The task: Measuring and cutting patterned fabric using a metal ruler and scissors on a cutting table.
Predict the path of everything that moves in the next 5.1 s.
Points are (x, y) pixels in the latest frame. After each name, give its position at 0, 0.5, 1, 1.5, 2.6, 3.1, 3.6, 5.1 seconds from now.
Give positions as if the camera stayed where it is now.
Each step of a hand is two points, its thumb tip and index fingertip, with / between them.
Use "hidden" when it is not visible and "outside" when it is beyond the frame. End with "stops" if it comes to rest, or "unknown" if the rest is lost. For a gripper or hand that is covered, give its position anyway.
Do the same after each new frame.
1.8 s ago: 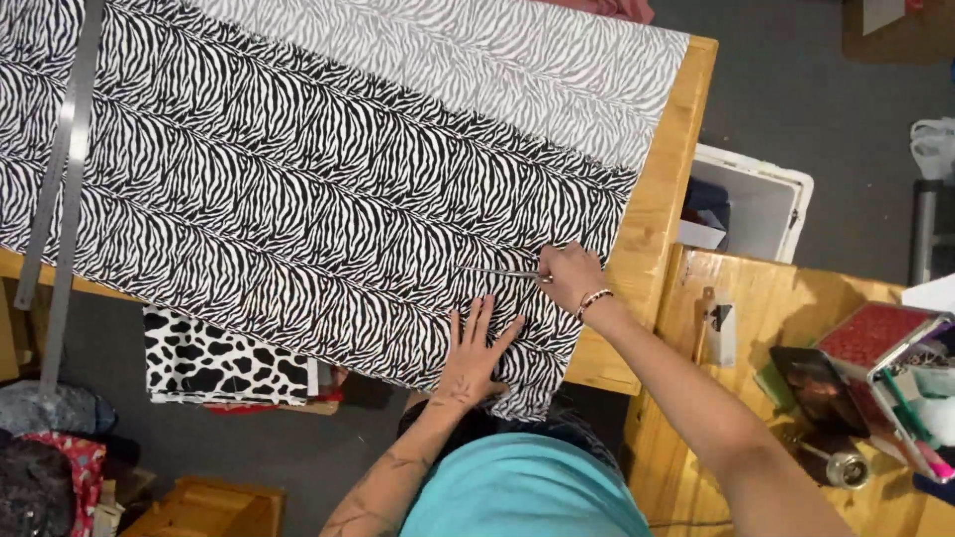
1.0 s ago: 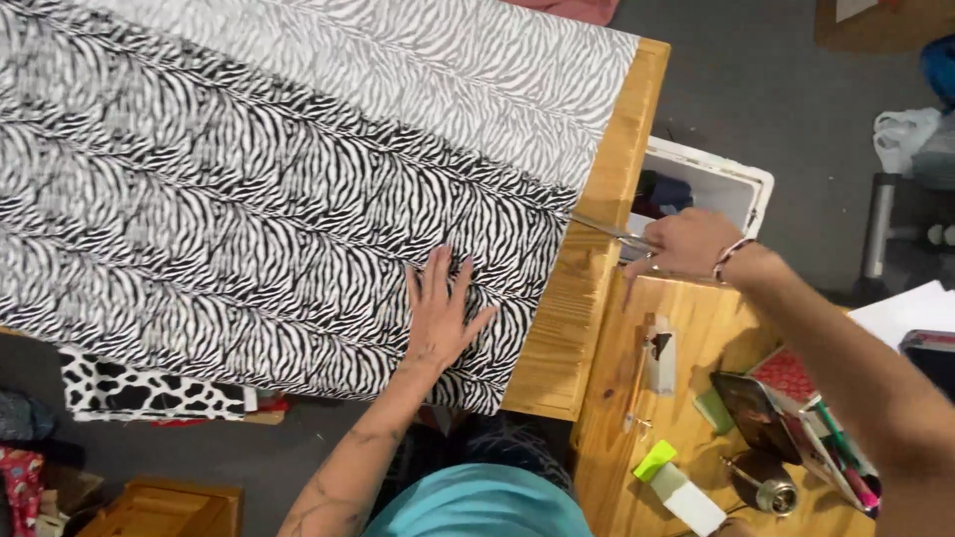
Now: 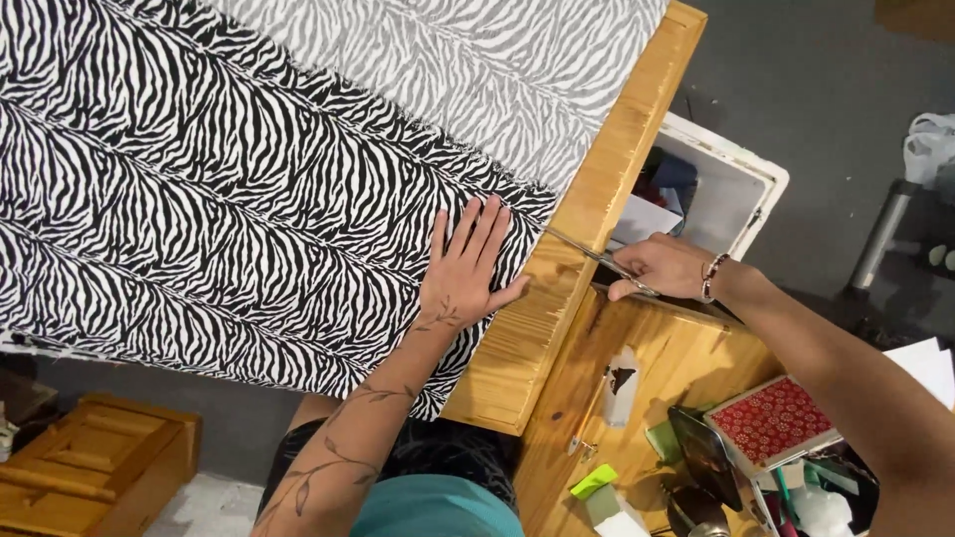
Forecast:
metal scissors: (606, 263) (606, 254) (605, 251) (604, 249) (605, 252) (601, 252) (602, 250) (576, 244)
left hand: (532, 270)/(511, 207) (530, 268)/(509, 206) (531, 269)/(510, 205) (531, 268)/(510, 206) (531, 269)/(507, 206) (531, 275)/(503, 208) (530, 275)/(501, 209) (476, 244)/(442, 193)
right hand: (610, 301)/(644, 281) (608, 289)/(638, 274) (606, 286)/(640, 269) (603, 284)/(636, 268) (607, 287)/(638, 275) (599, 286)/(635, 274) (603, 282)/(636, 270) (564, 273)/(601, 268)

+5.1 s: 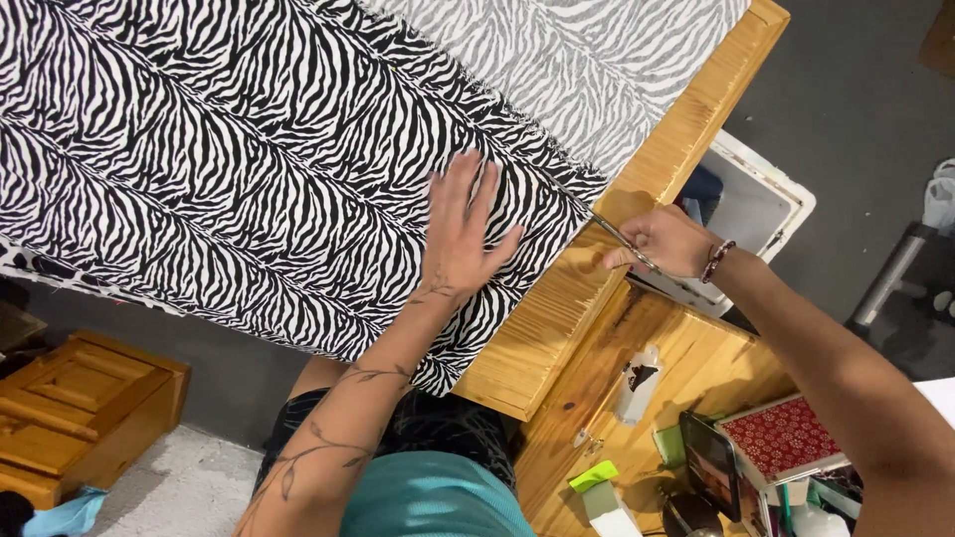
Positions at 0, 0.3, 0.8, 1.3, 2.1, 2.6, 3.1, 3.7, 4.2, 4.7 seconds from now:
metal scissors: (616, 234) (608, 225) (604, 217) (603, 216) (591, 210) (587, 205) (578, 199) (559, 187) (544, 174) (545, 173)
left hand: (520, 220)/(496, 161) (438, 184)/(393, 131) (426, 182)/(382, 129) (426, 180)/(382, 128) (425, 180)/(380, 127) (425, 180)/(380, 127) (425, 180)/(378, 126) stops
right hand: (601, 262)/(637, 262) (583, 259)/(617, 260) (587, 251)/(626, 256) (595, 256)/(632, 260) (576, 240)/(615, 242) (577, 236)/(609, 237) (565, 235)/(597, 239) (544, 211)/(594, 215) (523, 194)/(572, 201) (527, 195)/(574, 201)

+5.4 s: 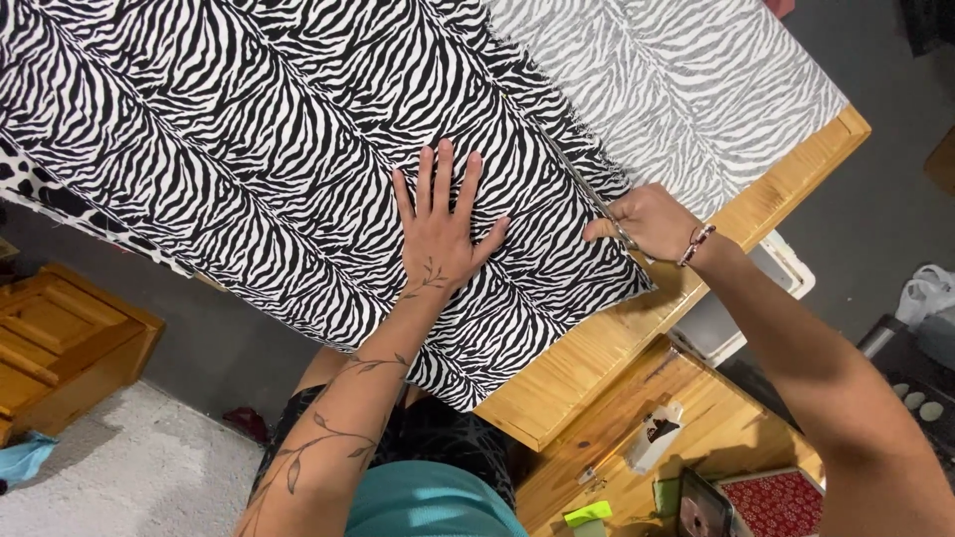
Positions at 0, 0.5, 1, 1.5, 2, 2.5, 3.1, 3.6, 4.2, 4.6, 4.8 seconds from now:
metal scissors: (603, 209) (591, 192) (582, 181) (577, 177) (564, 168) (553, 156) (550, 152) (537, 132) (515, 107) stops
left hand: (510, 211)/(479, 150) (507, 211)/(477, 150) (505, 211)/(471, 147) (504, 210)/(470, 148) (503, 215)/(468, 150) (504, 217)/(467, 145) (411, 70)/outside outside outside stops
right hand: (580, 230)/(626, 244) (563, 212)/(614, 228) (560, 204)/(603, 217) (550, 200)/(607, 213) (540, 179)/(590, 193) (533, 175)/(582, 191) (527, 173)/(568, 192) (526, 155)/(523, 170) (495, 132)/(547, 137) (511, 134)/(509, 150) (498, 131)/(530, 151)

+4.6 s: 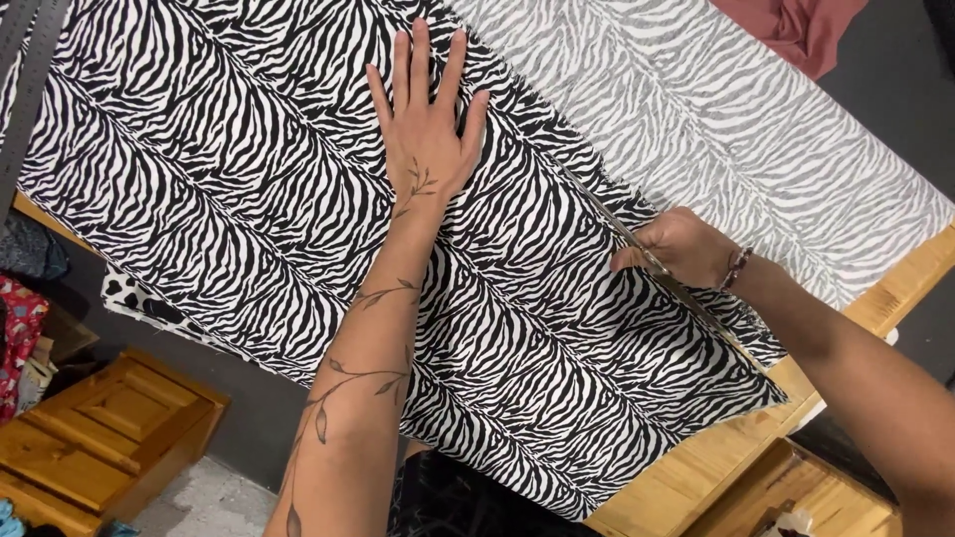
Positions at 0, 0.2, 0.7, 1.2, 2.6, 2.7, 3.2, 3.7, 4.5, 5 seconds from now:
metal scissors: (627, 236) (623, 231) (609, 217) (600, 212) (588, 200) (588, 200) (573, 177) (560, 163) (544, 148) (539, 146)
left hand: (486, 89)/(458, 28) (485, 90)/(457, 28) (485, 91)/(456, 29) (482, 90)/(456, 27) (460, 84)/(429, 34) (458, 85)/(429, 36) (452, 82)/(425, 35) (445, 81)/(418, 35) (435, 80)/(411, 36) (431, 80)/(406, 35)
right hand: (621, 259)/(615, 269) (608, 255)/(638, 270) (596, 243)/(642, 250) (581, 235)/(632, 240) (563, 223)/(613, 234) (565, 222)/(616, 231) (546, 201)/(598, 216) (536, 185)/(586, 200) (520, 168)/(566, 182) (510, 172)/(555, 183)

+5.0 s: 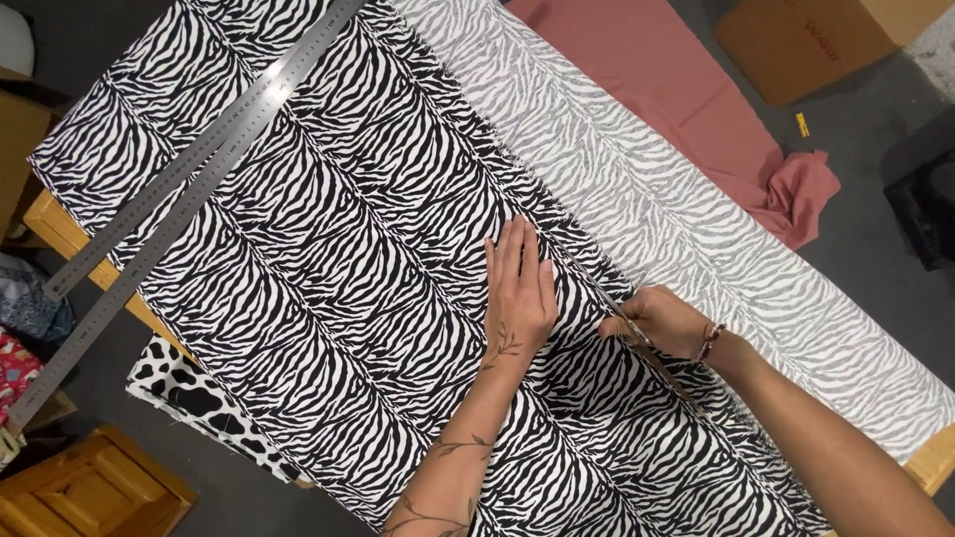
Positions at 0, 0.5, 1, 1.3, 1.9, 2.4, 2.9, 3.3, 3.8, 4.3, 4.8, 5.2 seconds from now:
metal scissors: (616, 310) (604, 293) (587, 273) (584, 273) (571, 255) (571, 262) (559, 246) (554, 241) (556, 235) (546, 229) stops
left hand: (549, 260)/(532, 224) (538, 261)/(521, 223) (534, 264)/(516, 224) (535, 263)/(517, 223) (531, 262)/(514, 220) (486, 202)/(464, 164) (495, 206)/(468, 165) (493, 204)/(466, 163) (490, 212)/(465, 175) (482, 202)/(455, 159) stops
right hand: (589, 329)/(628, 343) (582, 311)/(621, 325) (569, 289)/(610, 302) (566, 292)/(605, 304) (555, 273)/(591, 290) (554, 276)/(582, 288) (538, 262)/(579, 274) (534, 256)/(575, 270) (530, 249)/(560, 268) (527, 244)/(567, 252) (557, 251)/(557, 258) (535, 241)/(569, 248)

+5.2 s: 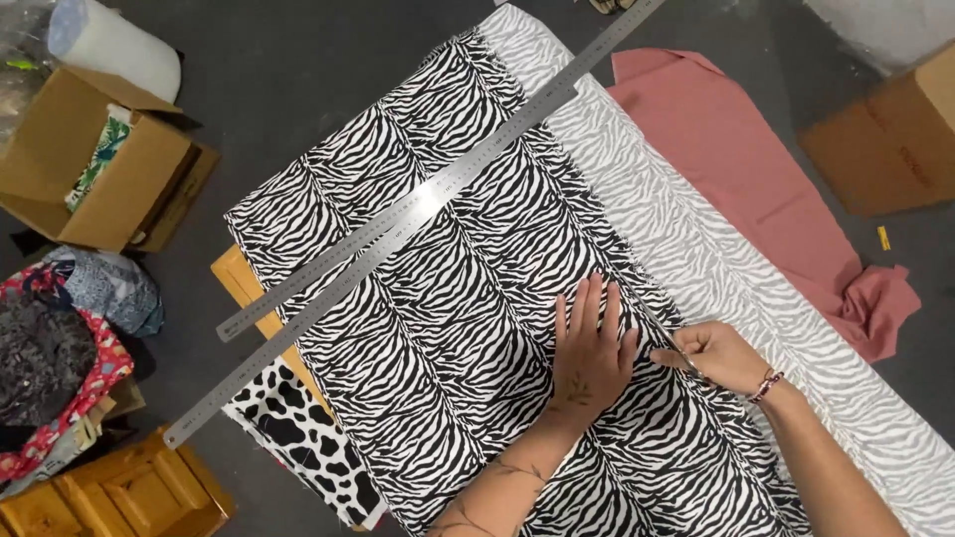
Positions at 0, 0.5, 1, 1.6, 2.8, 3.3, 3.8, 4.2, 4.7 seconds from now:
left hand: (638, 326)/(617, 283) (620, 260)/(609, 220) (616, 253)/(614, 221) (612, 258)/(619, 235) unknown
right hand: (655, 352)/(689, 365) (654, 349)/(689, 366) (655, 353)/(687, 368) (655, 352)/(688, 366) (660, 351)/(687, 363) (648, 359)/(701, 361) (650, 360)/(699, 365) (656, 348)/(673, 362) (646, 352)/(666, 363)

